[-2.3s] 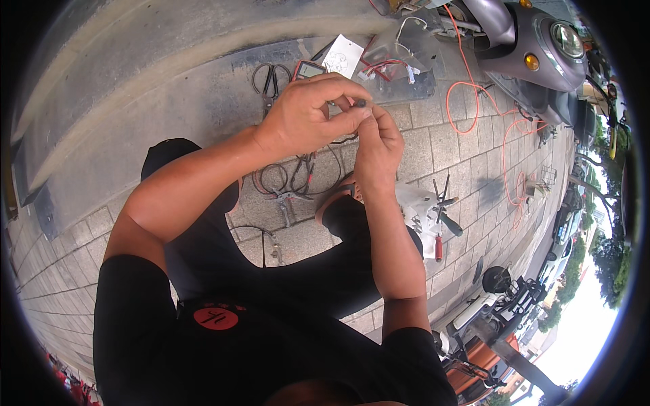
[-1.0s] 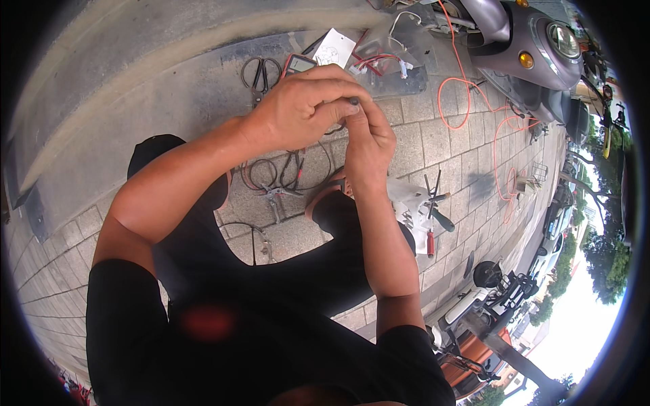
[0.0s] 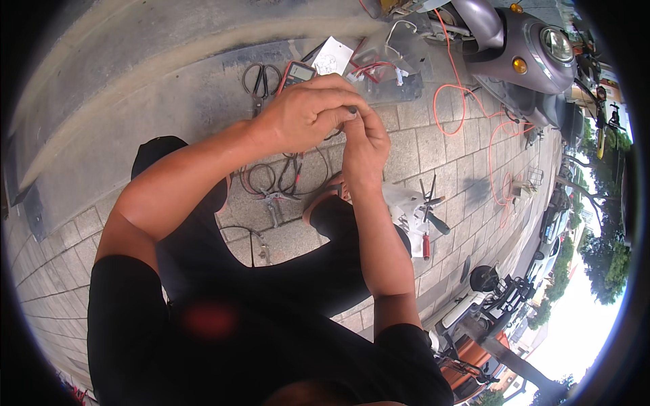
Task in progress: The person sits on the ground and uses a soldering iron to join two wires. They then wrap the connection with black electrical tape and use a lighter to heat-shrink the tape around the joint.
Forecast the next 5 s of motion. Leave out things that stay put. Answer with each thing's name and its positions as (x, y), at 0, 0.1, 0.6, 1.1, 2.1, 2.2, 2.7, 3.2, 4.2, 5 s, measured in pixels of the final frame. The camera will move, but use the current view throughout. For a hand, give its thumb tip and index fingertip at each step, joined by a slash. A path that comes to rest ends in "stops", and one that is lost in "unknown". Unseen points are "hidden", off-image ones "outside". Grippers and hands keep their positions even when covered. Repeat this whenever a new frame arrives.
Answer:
black cable with connector: (351, 110) (350, 109) (351, 109) (351, 108) (277, 42) (267, 46) (262, 31) (269, 28) (367, 118) (367, 111)
small screwdriver with yellow-brown handle: hidden hidden hidden hidden (325, 92) (325, 92) (325, 92) (325, 83) (564, 372) outside
left hand: (346, 113)/(362, 107) (347, 113)/(362, 106) (347, 113)/(362, 106) (348, 114)/(361, 105) outside outside outside outside/(301, 0) (396, 152)/(409, 129) (395, 122)/(402, 125)
right hand: (350, 110)/(346, 99) (350, 110)/(346, 99) (349, 110)/(346, 99) (349, 110)/(346, 98) (372, 109)/(360, 114) (373, 114)/(362, 119) (325, 111)/(327, 111) (323, 93)/(331, 97) (541, 211)/(535, 166) (430, 227)/(454, 213)

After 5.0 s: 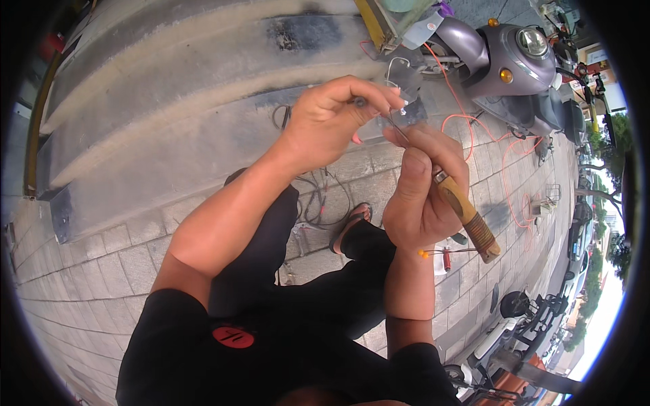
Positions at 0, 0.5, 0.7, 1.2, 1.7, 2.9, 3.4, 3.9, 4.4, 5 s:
black cable with connector: (360, 103) (366, 104) (366, 104) (366, 106) (365, 108) (364, 113) (365, 114) (363, 114) (365, 116) (366, 120)
small screwdriver with yellow-brown handle: (447, 186) (408, 179) (418, 181) (417, 175) (412, 168) (431, 165) (431, 166) (433, 163) stops
left hand: (379, 108)/(383, 107) (382, 110)/(389, 111) (376, 111)/(386, 110) (376, 113)/(388, 111) (370, 117)/(385, 108) (371, 116)/(386, 113) (370, 116)/(387, 115) (365, 116)/(384, 114) (369, 120)/(385, 117) (371, 122)/(386, 120)
right hand: (405, 149)/(415, 132) (391, 138)/(398, 121) (391, 137)/(391, 121) (383, 134)/(390, 119) (383, 131)/(385, 117) (383, 133)/(388, 120) (387, 134)/(392, 120) stops

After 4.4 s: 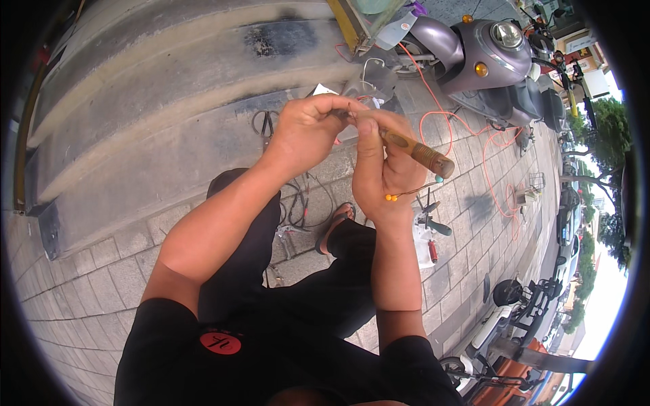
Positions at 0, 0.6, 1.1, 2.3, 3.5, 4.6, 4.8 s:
black cable with connector: (340, 114) (341, 118) (343, 119) (347, 119) stops
small screwdriver with yellow-brown handle: (398, 140) (397, 139) (392, 142) (436, 146) (430, 146) (432, 138) (432, 138)
left hand: (345, 117)/(360, 113) (346, 119)/(360, 116) (348, 122)/(362, 117) (364, 127)/(378, 112) (368, 130)/(380, 115) (365, 124)/(375, 114) (366, 125)/(375, 115)
right hand: (360, 130)/(364, 117) (363, 131)/(366, 118) (365, 128)/(365, 119) (408, 123)/(390, 110) (401, 124)/(387, 110) (404, 116)/(394, 105) (403, 116)/(394, 105)

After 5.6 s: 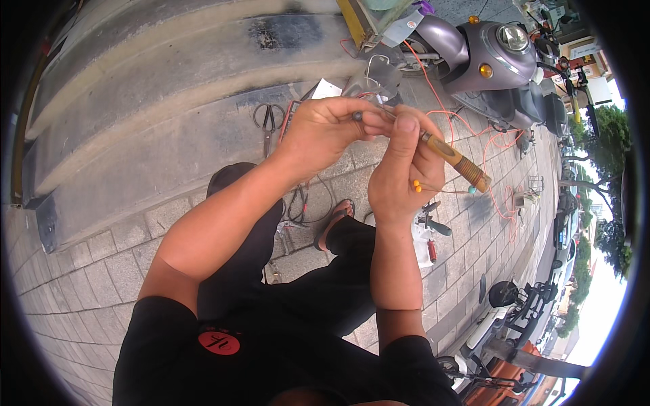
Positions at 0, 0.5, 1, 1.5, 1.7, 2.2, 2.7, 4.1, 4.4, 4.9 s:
small screwdriver with yellow-brown handle: (438, 146) (433, 150) (428, 152) (424, 151) (421, 152) (417, 152) (404, 155) (400, 150) (402, 149) (404, 147)
right hand: (410, 120)/(399, 108) (397, 123)/(391, 110) (389, 127)/(389, 113) (392, 127)/(382, 114) (390, 127)/(382, 115) (385, 127)/(378, 117) (365, 130)/(374, 117) stops

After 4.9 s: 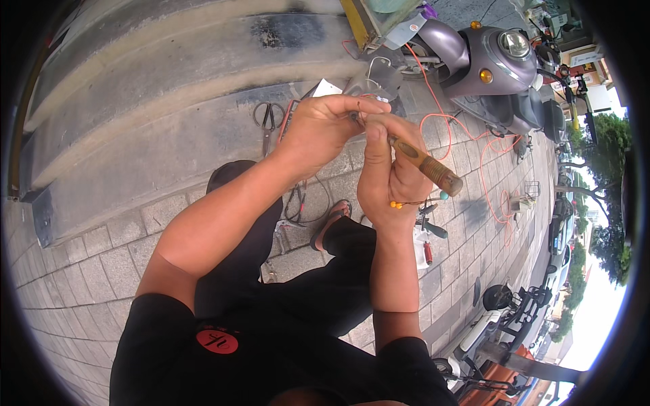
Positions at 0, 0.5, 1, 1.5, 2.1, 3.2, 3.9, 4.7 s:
black cable with connector: (355, 117) (353, 119) (351, 117) (349, 117) (348, 119) (374, 130) (372, 121) (372, 119)
small screwdriver with yellow-brown handle: (406, 149) (410, 146) (404, 147) (399, 148) (401, 143) (464, 148) (454, 146) (453, 143)
left hand: (368, 123)/(382, 115) (368, 125)/(381, 116) (364, 124)/(380, 115) (357, 125)/(377, 117) (360, 121)/(377, 114) (378, 148)/(379, 126) (372, 132)/(376, 115) (373, 131)/(375, 116)
right hand: (373, 130)/(373, 120) (374, 130)/(374, 119) (371, 129)/(371, 118) (366, 129)/(369, 118) (367, 130)/(368, 118) (441, 126)/(421, 117) (427, 126)/(413, 115) (425, 122)/(411, 112)

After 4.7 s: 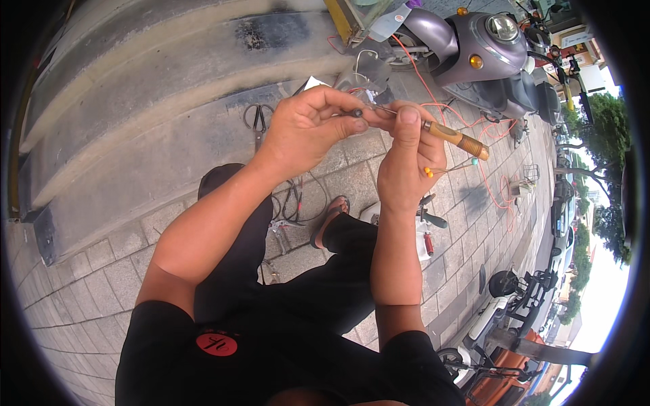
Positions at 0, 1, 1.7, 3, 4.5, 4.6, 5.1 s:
small screwdriver with yellow-brown handle: (441, 131) (431, 146) (403, 158) (404, 147) (419, 153) (419, 152) (416, 157)
right hand: (410, 111)/(396, 102) (397, 126)/(390, 113) (366, 126)/(371, 118) (368, 127)/(373, 117) (384, 127)/(379, 117) (385, 127)/(379, 117) (377, 130)/(380, 118)

